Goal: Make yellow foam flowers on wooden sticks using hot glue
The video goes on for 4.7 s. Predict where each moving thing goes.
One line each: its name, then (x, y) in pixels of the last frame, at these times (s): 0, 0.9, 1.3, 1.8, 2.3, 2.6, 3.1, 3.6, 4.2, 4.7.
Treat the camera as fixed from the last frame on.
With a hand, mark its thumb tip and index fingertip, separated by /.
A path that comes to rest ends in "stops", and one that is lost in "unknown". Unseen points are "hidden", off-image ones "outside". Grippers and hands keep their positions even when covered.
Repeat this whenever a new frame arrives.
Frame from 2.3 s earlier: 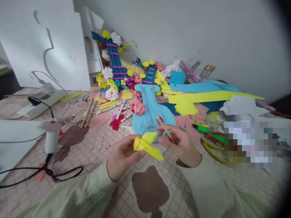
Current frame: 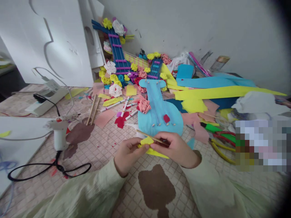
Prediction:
yellow folded petal piece: (149, 146) (148, 150) (147, 147) (147, 156) (146, 152) (147, 148) (148, 146) (150, 151) (149, 153) (150, 153)
wooden stick: (152, 137) (153, 149) (154, 150) (153, 162) (154, 155) (153, 145) (146, 140) (147, 141) (147, 141) (148, 143)
left hand: (149, 147)/(152, 146) (148, 153)/(155, 147) (147, 153)/(153, 151) (150, 161)/(153, 154) (149, 156)/(153, 151) (148, 151)/(152, 148) (149, 145)/(152, 143) (150, 145)/(154, 147) (149, 144)/(153, 150) (149, 148)/(155, 149)
right hand: (152, 146)/(155, 148) (155, 148)/(153, 149) (154, 148)/(154, 149) (156, 152)/(154, 156) (155, 152)/(154, 151) (154, 148)/(154, 148) (154, 142)/(151, 139) (155, 143)/(148, 141) (156, 144)/(146, 141) (152, 145)/(148, 144)

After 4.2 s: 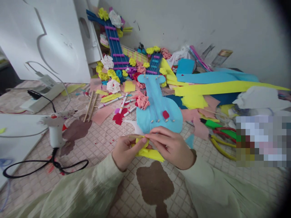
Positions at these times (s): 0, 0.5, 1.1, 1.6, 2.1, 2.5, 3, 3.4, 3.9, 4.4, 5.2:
yellow folded petal piece: (147, 150) (148, 150) (150, 151) (149, 149) (148, 148) (147, 145) (146, 143) (145, 143) (144, 141) (144, 140) (142, 141)
left hand: (147, 140)/(151, 146) (147, 144)/(153, 145) (149, 147)/(155, 147) (148, 145)/(151, 148) (146, 140)/(153, 139) (147, 143)/(150, 138) (148, 145)/(151, 142) (144, 140)/(148, 139) (147, 143)/(149, 141) (146, 144)/(147, 140) (141, 138)/(142, 144)
right hand: (154, 140)/(144, 137) (150, 141)/(146, 140) (152, 139)/(149, 141) (151, 139)/(150, 140) (151, 140)/(147, 135) (152, 137)/(146, 135) (151, 139)/(149, 139) (151, 139)/(146, 138) (152, 138)/(147, 136) (152, 138)/(149, 137) (150, 139)/(145, 138)

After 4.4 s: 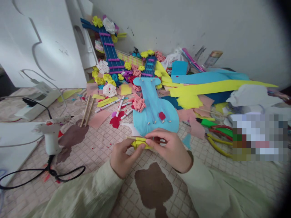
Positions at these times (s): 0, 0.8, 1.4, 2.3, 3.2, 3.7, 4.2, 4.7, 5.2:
white hot glue gun: (51, 135) (51, 135) (51, 135) (89, 181) (131, 178) (131, 177) (131, 177) (130, 177) (127, 177)
left hand: (143, 146)/(144, 142) (138, 141)/(139, 146) (106, 145)/(108, 138) (91, 180)/(97, 166) (103, 184)/(121, 171) (107, 177)/(121, 170) (105, 180)/(120, 172) (109, 176)/(119, 173) (111, 174)/(118, 172)
right hand: (148, 140)/(145, 139) (146, 141)/(141, 140) (151, 135)/(148, 137) stops

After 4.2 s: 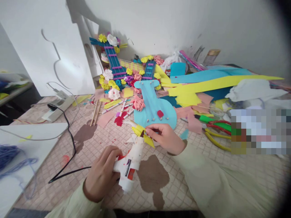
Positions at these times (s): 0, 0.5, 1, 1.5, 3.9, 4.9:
white hot glue gun: (130, 162) (130, 162) (127, 162) (127, 161) (71, 123) (73, 122)
left hand: (110, 165)/(122, 159) (113, 162)/(121, 160) (115, 161)/(120, 159) (116, 161)/(120, 158) (82, 125)/(76, 131) unknown

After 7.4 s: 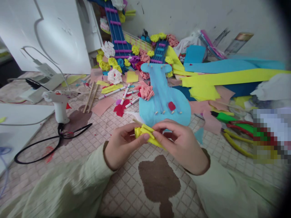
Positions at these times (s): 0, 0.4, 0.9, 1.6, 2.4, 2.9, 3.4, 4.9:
yellow folded petal piece: (147, 134) (147, 135) (144, 132) (144, 132) (144, 133) (144, 133) (144, 133) (134, 121)
wooden stick: (149, 129) (149, 129) (148, 127) (148, 128) (148, 128) (148, 130) (148, 130) (151, 122)
left hand: (149, 137)/(149, 133) (148, 137)/(149, 133) (146, 134)/(147, 131) (147, 136)/(147, 130) (148, 135)/(147, 130) (146, 135)/(146, 132) (147, 133)/(147, 131) (130, 115)/(132, 116)
right hand: (155, 132)/(153, 133) (154, 134)/(153, 134) (157, 134)/(150, 131) (157, 132)/(150, 129) (158, 132)/(149, 130) (158, 133)/(149, 132) (157, 133)/(150, 131) (164, 125)/(156, 125)

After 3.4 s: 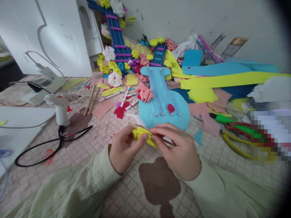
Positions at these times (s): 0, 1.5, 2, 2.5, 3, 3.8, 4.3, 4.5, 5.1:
yellow folded petal piece: (144, 135) (134, 123) (137, 124) (137, 125) (134, 120) (160, 125) (201, 86) (232, 77) (196, 73)
wooden stick: (148, 131) (151, 124) (152, 125) (152, 126) (171, 117) (183, 102) (241, 83) (274, 76) (254, 87)
left hand: (147, 135)/(147, 133) (131, 118)/(133, 118) (137, 123)/(137, 120) (137, 124)/(136, 121) (130, 117)/(132, 116) (151, 145)/(146, 138) outside unknown
right hand: (157, 135)/(149, 133) (163, 127)/(156, 127) (163, 127)/(155, 126) (162, 127)/(155, 127) (161, 127)/(161, 121) (175, 116)/(170, 119) (233, 77)/(225, 90) (279, 56)/(263, 78) unknown

